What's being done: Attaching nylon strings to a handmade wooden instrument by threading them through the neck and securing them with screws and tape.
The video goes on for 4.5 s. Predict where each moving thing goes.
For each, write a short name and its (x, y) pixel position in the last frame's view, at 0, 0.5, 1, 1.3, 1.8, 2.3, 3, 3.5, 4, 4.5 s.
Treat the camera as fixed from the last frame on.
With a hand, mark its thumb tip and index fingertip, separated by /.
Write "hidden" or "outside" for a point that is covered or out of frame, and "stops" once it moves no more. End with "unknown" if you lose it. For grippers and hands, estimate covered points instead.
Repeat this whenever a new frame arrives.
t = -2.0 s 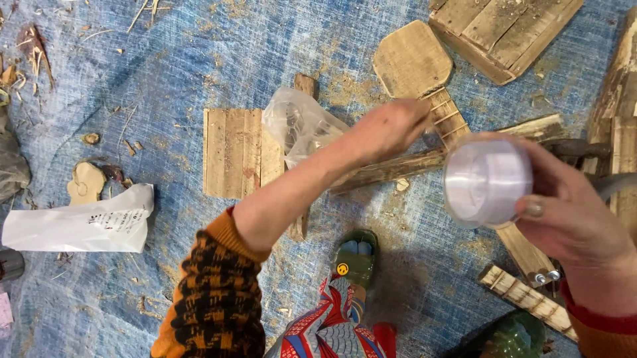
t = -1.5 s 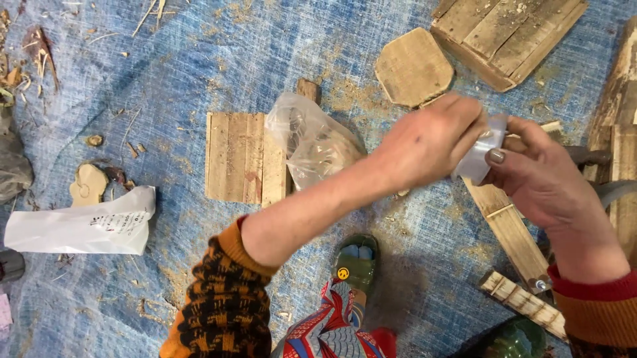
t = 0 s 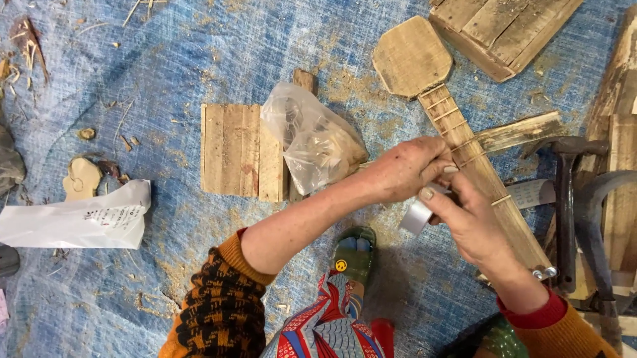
clear plastic spool of nylon line with blue label: (421, 210) (274, 305) (274, 305) (274, 305) (321, 319) (321, 252) (445, 191) (497, 169) (470, 183) (444, 189)
left hand: (448, 162)/(445, 170) (403, 169)/(395, 169) (384, 165)/(377, 165) (319, 214)/(312, 183) (337, 334)/(309, 305) (294, 251)/(323, 239) (370, 229)/(366, 138) (403, 207)/(400, 220) (386, 172)/(387, 187) (420, 184)/(427, 189)
right hand: (419, 192)/(423, 180) (402, 188)/(403, 186) (356, 244)/(355, 236) (365, 219)/(374, 193) (370, 235)/(375, 212) (412, 213)/(416, 192) (456, 200)/(454, 169) (516, 177)/(514, 139) (481, 191)/(483, 156) (419, 192)/(440, 179)

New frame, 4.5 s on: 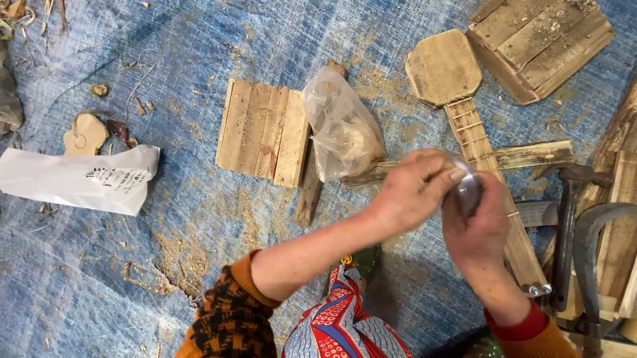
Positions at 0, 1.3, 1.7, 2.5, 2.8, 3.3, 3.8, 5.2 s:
clear plastic spool of nylon line with blue label: (465, 186) (459, 198) (474, 172) (464, 185) (489, 177) (462, 208) (482, 170) (487, 188)
left hand: (457, 172)/(459, 180) (446, 167)/(445, 181) (464, 207)/(464, 203) (443, 224)/(443, 218) (431, 220)/(435, 216) (446, 145)/(434, 156) (470, 201)/(472, 187) (482, 184)/(478, 182)
right hand: (445, 185)/(466, 175) (476, 199)/(458, 176) (492, 178)/(478, 171) (492, 180)/(464, 162) (534, 167)/(493, 142) (486, 213)/(465, 174) (514, 164)/(488, 156) (510, 180)/(486, 164)

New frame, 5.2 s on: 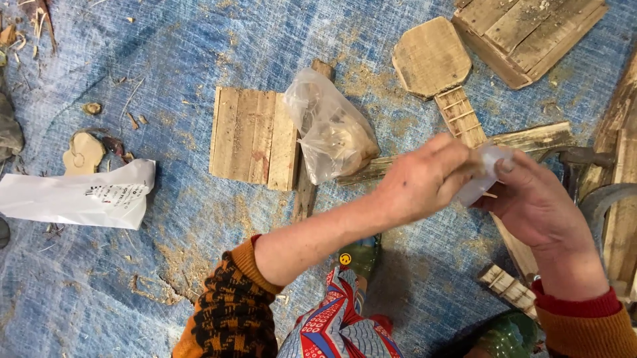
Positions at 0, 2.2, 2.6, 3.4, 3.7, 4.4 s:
clear plastic spool of nylon line with blue label: (483, 174) outside outside (576, 264) (499, 261) (466, 249)
left hand: (473, 171)/(469, 169) (349, 164)/(359, 129) outside/(606, 179) (517, 76)/(513, 92) (423, 130)/(419, 138) (382, 1)/outside
right hand: (503, 164)/(480, 149) outside outside (576, 298)/(552, 213) (486, 258)/(494, 243) (440, 255)/(470, 226)

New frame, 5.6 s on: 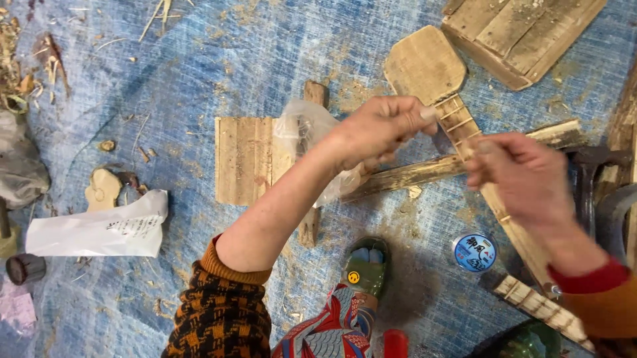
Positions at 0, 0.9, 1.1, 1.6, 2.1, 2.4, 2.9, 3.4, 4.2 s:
thin clear nylon string: (453, 142) (489, 155) (497, 157) (519, 160) (542, 162) (533, 154) (538, 156) stops
left hand: (432, 113)/(426, 138) (475, 104)/(510, 109) (483, 105)/(514, 107) (468, 91)/(436, 56) (530, 163)/(545, 151) (503, 116)/(513, 108) (441, 78)/(444, 75) (527, 153)/(537, 139) (514, 143)/(520, 133)
right hand: (481, 148)/(469, 140) (517, 216)/(532, 167) (508, 219)/(491, 188) (580, 170)/(555, 166) (568, 172)/(535, 170) (574, 182)/(541, 176) (569, 198)/(544, 189) (575, 183)/(545, 160) (574, 187)/(541, 166)

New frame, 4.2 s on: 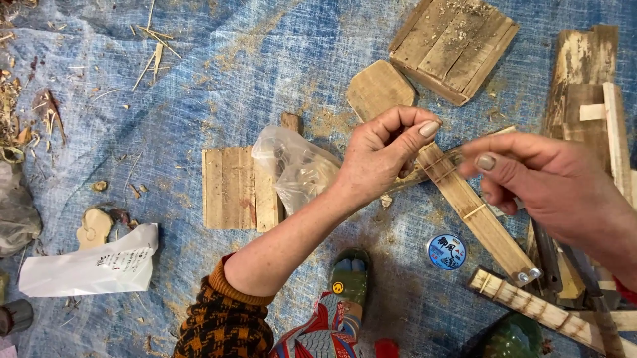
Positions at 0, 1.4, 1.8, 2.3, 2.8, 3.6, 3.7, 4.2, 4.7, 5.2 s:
thin clear nylon string: (455, 144) (456, 132) (479, 163) (457, 145) (471, 160) (470, 168) (467, 167) (473, 178) (464, 199) (465, 185)
left hand: (428, 132)/(434, 126) (405, 115)/(408, 118) (466, 175)/(477, 150) (424, 130)/(427, 120) (450, 161)/(454, 153) (455, 171)/(461, 159) (451, 166)/(463, 161) (456, 186)/(463, 187) (452, 218)/(454, 214) (454, 189)/(462, 187)
right hand: (488, 165)/(463, 154) (505, 157)/(487, 159) (495, 167)/(479, 170) (500, 168)/(475, 162) (494, 180)/(482, 163) (487, 177)/(480, 165) (485, 182)/(478, 170) (493, 178)/(475, 173) (476, 198)/(466, 205) (480, 195)/(467, 183)

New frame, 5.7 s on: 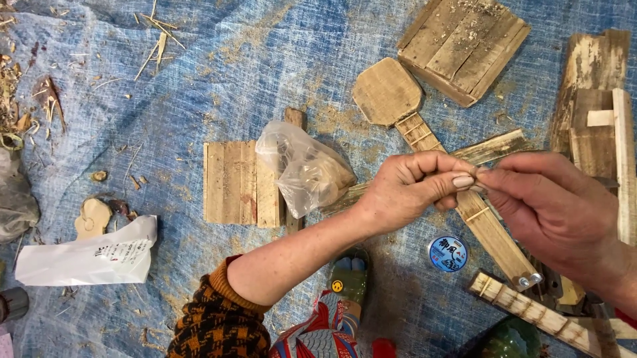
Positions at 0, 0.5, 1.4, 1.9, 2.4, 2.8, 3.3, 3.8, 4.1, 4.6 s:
thin clear nylon string: (476, 178) (479, 172) (478, 187) (477, 186) (475, 188) (483, 190) (482, 195) (477, 193) (479, 189) (489, 190)
left hand: (460, 184)/(471, 176) (462, 184)/(473, 172) (462, 197)/(472, 195) (461, 195)/(470, 193) (459, 197)/(462, 195) (462, 199)/(476, 185) (462, 198)/(476, 190) (461, 202)/(471, 195) (455, 198)/(468, 186) (455, 207)/(467, 200)
right hand: (494, 187)/(490, 173) (488, 189)/(487, 177) (506, 194)/(488, 175) (502, 196)/(490, 183) (492, 199)/(491, 190) (496, 193)/(498, 187) (494, 201)/(496, 192) (489, 198)/(491, 189) (500, 189)/(496, 176) (526, 182)/(532, 173)

